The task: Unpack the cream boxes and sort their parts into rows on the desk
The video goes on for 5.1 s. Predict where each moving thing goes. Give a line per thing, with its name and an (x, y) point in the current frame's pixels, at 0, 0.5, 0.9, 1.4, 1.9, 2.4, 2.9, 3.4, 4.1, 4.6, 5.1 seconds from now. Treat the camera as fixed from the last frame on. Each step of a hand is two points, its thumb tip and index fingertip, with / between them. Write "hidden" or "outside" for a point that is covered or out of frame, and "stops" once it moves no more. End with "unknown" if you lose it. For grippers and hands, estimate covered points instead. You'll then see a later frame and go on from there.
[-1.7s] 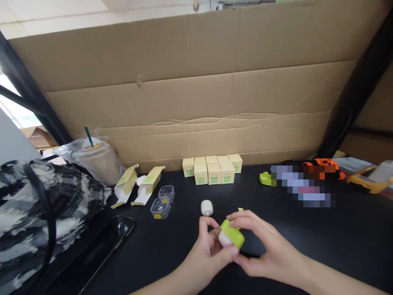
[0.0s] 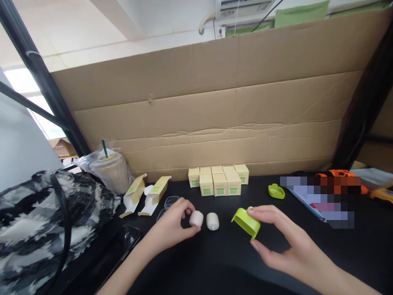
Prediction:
green plastic cap: (246, 222) (246, 227) (235, 245) (231, 246) (230, 265) (234, 278) (228, 265) (248, 275) (260, 195) (265, 192) (265, 192)
yellow loop: (251, 210) (249, 214) (245, 238) (243, 244) (241, 259) (245, 273) (241, 264) (238, 246) (235, 229) (238, 228) (242, 227)
left hand: (197, 226)/(195, 217) (203, 225)/(197, 215) (240, 260)/(242, 251) (236, 257)/(237, 248) (243, 260)/(236, 266) (246, 271)/(239, 279) (240, 263)/(235, 267) (249, 273)/(240, 268) (233, 221)/(234, 226) (241, 219)/(241, 223) (249, 287)/(254, 284)
right hand: (256, 238)/(250, 218) (255, 242)/(248, 222) (249, 260)/(239, 250) (239, 244)/(244, 252) (235, 261)/(248, 274) (238, 278)/(254, 283) (238, 269)/(240, 271) outside/(232, 267) (256, 196)/(254, 192) (258, 190)/(253, 181) (234, 191)/(230, 181)

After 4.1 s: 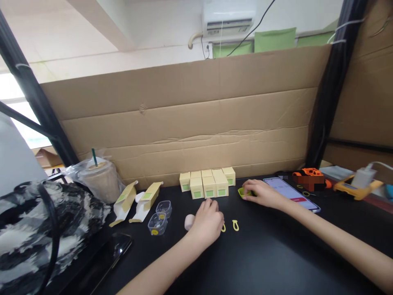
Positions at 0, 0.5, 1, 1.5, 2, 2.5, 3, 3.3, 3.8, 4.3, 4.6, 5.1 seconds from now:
cream box with green label: (221, 184) (221, 184) (222, 188) (230, 237) (224, 243) (222, 245) (213, 238) (216, 246) (216, 239) (210, 229) (215, 229) (206, 222)
green plastic cap: hidden hidden hidden hidden hidden hidden hidden (216, 243) (220, 240) (224, 237) (239, 211) (240, 240)
yellow loop: hidden hidden hidden hidden hidden hidden hidden hidden hidden (235, 244) (253, 206) (240, 233)
left hand: (222, 219)/(223, 225) (228, 217)/(229, 221) (233, 274)/(237, 272) (229, 272)/(219, 231) (220, 260)/(226, 236) (218, 261)/(224, 234) (209, 257)/(216, 225) (217, 266)/(218, 252) (212, 258)/(219, 264) (207, 245)/(212, 246) (203, 242)/(212, 235) (197, 238)/(198, 219)
right hand: (242, 195)/(240, 192) (243, 190)/(239, 181) (222, 192)/(218, 183) (241, 243)/(224, 221) (239, 251)/(223, 231) (236, 251)/(223, 231) (249, 289)/(240, 288) (236, 273)/(226, 269) (234, 245)/(224, 246) (242, 245)/(235, 246) (253, 211)/(250, 211) (241, 232)/(239, 238)

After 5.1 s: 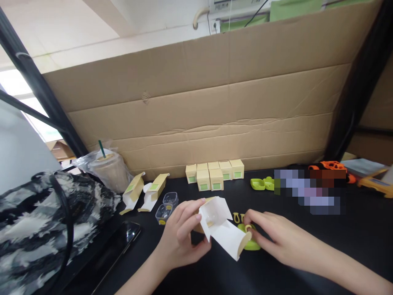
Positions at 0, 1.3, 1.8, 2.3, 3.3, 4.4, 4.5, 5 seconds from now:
cream box with green label: (214, 220) (235, 276) outside (232, 264) (215, 224) (214, 220) (214, 219) (210, 217)
clear plastic cup with yellow sticker: hidden (198, 196) (152, 240) (156, 232) stops
left hand: (204, 231)/(205, 215) (221, 285)/(204, 240) outside unknown
right hand: (250, 228)/(247, 233) (200, 203)/(201, 201) (150, 251)/(153, 247) (187, 208)/(184, 207) (238, 245)/(228, 243) (242, 243)/(227, 240) stops

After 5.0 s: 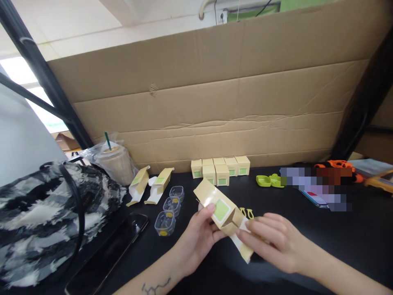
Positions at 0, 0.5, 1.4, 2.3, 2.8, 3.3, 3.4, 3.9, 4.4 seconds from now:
cream box with green label: (220, 210) (222, 211) (239, 211) (151, 179) (158, 183) (162, 184) stops
green plastic cap: (263, 236) (263, 236) (263, 236) (263, 236) (263, 236) (256, 229) (251, 227) (240, 228) (236, 233)
pale pink rounded capsule: hidden hidden hidden hidden hidden hidden (244, 238) (234, 237) (230, 240)
yellow loop: (259, 226) (259, 226) (259, 226) (259, 226) (259, 226) (255, 223) (254, 217) (245, 220) hidden
left hand: (214, 202)/(225, 202) (217, 207)/(221, 206) (239, 266)/(225, 201) (148, 183)/(146, 173) (153, 188)/(147, 178) (232, 216)/(227, 205) (232, 218)/(230, 214) (236, 227)/(231, 226) (245, 241)/(228, 229)
right hand: (257, 236)/(239, 234) (255, 242)/(240, 240) (263, 224)/(243, 215) (259, 217)/(247, 206) (258, 216)/(250, 212) (260, 244)/(246, 222) (255, 243)/(242, 216) (246, 247)/(232, 219) (252, 252)/(227, 229)

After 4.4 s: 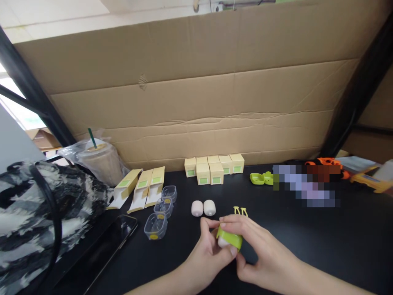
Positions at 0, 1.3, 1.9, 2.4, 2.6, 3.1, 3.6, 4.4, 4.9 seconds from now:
green plastic cap: (230, 238) (231, 239) (243, 223) (253, 217) (252, 226) (250, 233) (243, 232) (231, 245) (231, 243)
pale pink rounded capsule: (223, 243) (226, 253) (217, 234) (184, 202) (184, 205) (185, 208) stops
yellow loop: hidden (231, 221) (244, 223) (253, 218) (252, 226) (249, 232) (250, 225) (241, 242) (240, 242)
left hand: (239, 244)/(222, 231) (243, 252)/(234, 220) (233, 249)/(214, 220) (182, 208)/(185, 197) (184, 210)/(185, 202) (185, 211)/(187, 198) (236, 236)/(232, 235) (240, 255)/(234, 243) (241, 251)/(232, 245)
right hand: (246, 254)/(221, 232) (250, 259)/(223, 243) (239, 235)/(237, 210) (249, 227)/(246, 202) (248, 239)/(243, 209) (246, 247)/(239, 215) (241, 247)/(234, 222) (242, 248)/(250, 251) (244, 246)/(245, 249)

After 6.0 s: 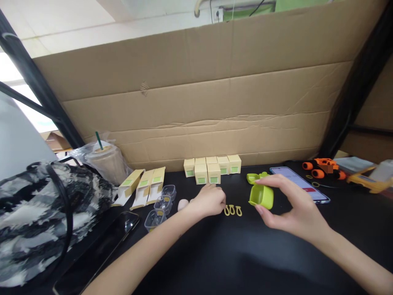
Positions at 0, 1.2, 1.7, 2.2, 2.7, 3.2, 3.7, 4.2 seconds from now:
green plastic cap: (262, 196) (270, 186) stops
cream box with green label: (214, 173) (214, 173) (211, 174) (219, 177) (222, 232) (221, 231) (220, 228) (213, 226)
left hand: (221, 204)/(224, 209) (234, 265)/(235, 262) (230, 266)/(232, 262) (221, 249)/(230, 236) (220, 247)/(224, 218) (213, 245)/(224, 218) (213, 243)/(221, 218) (213, 246)/(217, 204)
right hand: (260, 202)/(256, 186) (268, 191)/(279, 192) (215, 177)/(213, 167) (221, 180)/(219, 166) (245, 243)/(232, 212) (245, 238)/(236, 217) (244, 235)/(241, 213) (251, 277)/(238, 279)

